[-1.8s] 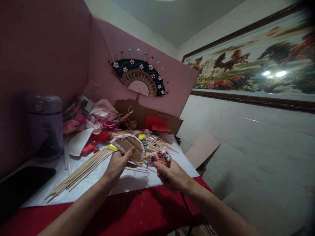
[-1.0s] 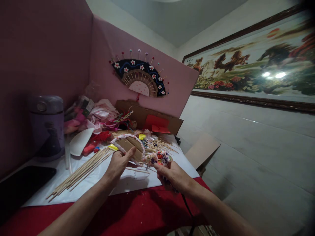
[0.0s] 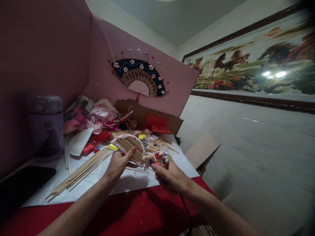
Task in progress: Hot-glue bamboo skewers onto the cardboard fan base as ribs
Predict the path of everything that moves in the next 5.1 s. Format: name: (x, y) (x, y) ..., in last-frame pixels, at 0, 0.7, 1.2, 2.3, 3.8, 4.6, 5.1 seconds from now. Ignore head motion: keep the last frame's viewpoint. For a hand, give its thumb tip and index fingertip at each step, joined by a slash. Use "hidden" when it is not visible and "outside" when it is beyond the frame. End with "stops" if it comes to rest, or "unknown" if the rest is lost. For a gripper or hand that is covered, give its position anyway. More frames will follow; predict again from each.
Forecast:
semicircular cardboard fan base: (129, 146) (129, 146) (129, 147) (129, 148) (129, 147) (128, 147) (118, 141)
floral hot glue gun: (159, 160) (161, 157) (159, 158) (166, 151) (162, 157) (169, 151) (186, 152)
bamboo skewer: hidden hidden hidden (149, 168) (147, 169) (150, 169) (155, 155)
left hand: (138, 148)/(139, 153) (138, 148)/(139, 152) (137, 148)/(140, 152) (136, 147)/(135, 155) (137, 147)/(139, 152) (135, 147)/(135, 151) (121, 139)/(124, 139)
right hand: (151, 163)/(157, 178) (153, 158)/(159, 173) (152, 159)/(158, 175) (162, 150)/(158, 164) (156, 156)/(158, 173) (169, 152)/(163, 168) (180, 155)/(182, 155)

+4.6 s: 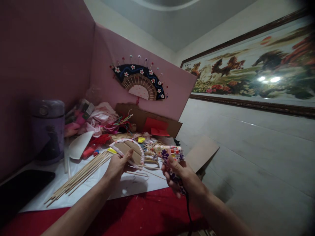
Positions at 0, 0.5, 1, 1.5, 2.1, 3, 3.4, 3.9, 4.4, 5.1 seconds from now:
semicircular cardboard fan base: (128, 151) (118, 144) (116, 142) (103, 119) (104, 123) (122, 143) (120, 143) (117, 142) (115, 141) (119, 144)
floral hot glue gun: (169, 155) (185, 155) (171, 173) (176, 174) stops
bamboo skewer: hidden hidden hidden (104, 180) (162, 141) (155, 153) (153, 151) (162, 141) (162, 141) (163, 147)
bamboo skewer: (150, 172) (156, 158) (154, 156) (153, 128) (148, 126) (155, 159) (153, 157) (152, 162) (146, 171) (158, 199)
left hand: (135, 150)/(135, 154) (121, 143)/(124, 142) (119, 140)/(121, 139) (101, 114)/(104, 110) (102, 121)/(105, 116) (129, 145)/(125, 151) (130, 146)/(128, 150) (125, 146)/(123, 148) (122, 145)/(121, 144) (124, 147)/(123, 149)
right hand: (169, 155)/(162, 171) (180, 159)/(181, 159) (176, 173)/(174, 163) (107, 175)/(108, 177) (162, 140)/(163, 143) (156, 147)/(154, 146) (150, 151)/(154, 144) (165, 143)/(166, 141) (174, 141)/(160, 137) (151, 152)/(150, 145)

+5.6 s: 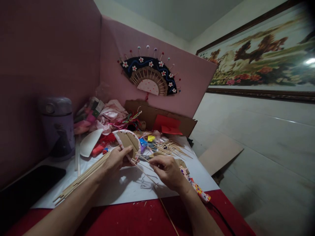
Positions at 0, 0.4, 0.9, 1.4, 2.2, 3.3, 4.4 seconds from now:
semicircular cardboard fan base: (128, 143) (129, 143) (128, 144) (129, 144) (129, 144) (120, 140) (121, 141)
bamboo skewer: (152, 162) (153, 162) (153, 164) (153, 164) (153, 165) (152, 150) (153, 154)
left hand: (135, 147)/(135, 148) (137, 149)/(136, 148) (136, 149)/(136, 148) (139, 153)/(138, 150) (139, 156)/(136, 151) (128, 150)/(127, 145) (132, 149)/(130, 147)
right hand: (152, 165)/(148, 165) (155, 164)/(152, 166) (155, 164)/(151, 167) (156, 166)/(150, 167) (155, 166)/(149, 167) (161, 152)/(159, 149) (162, 148)/(159, 147)

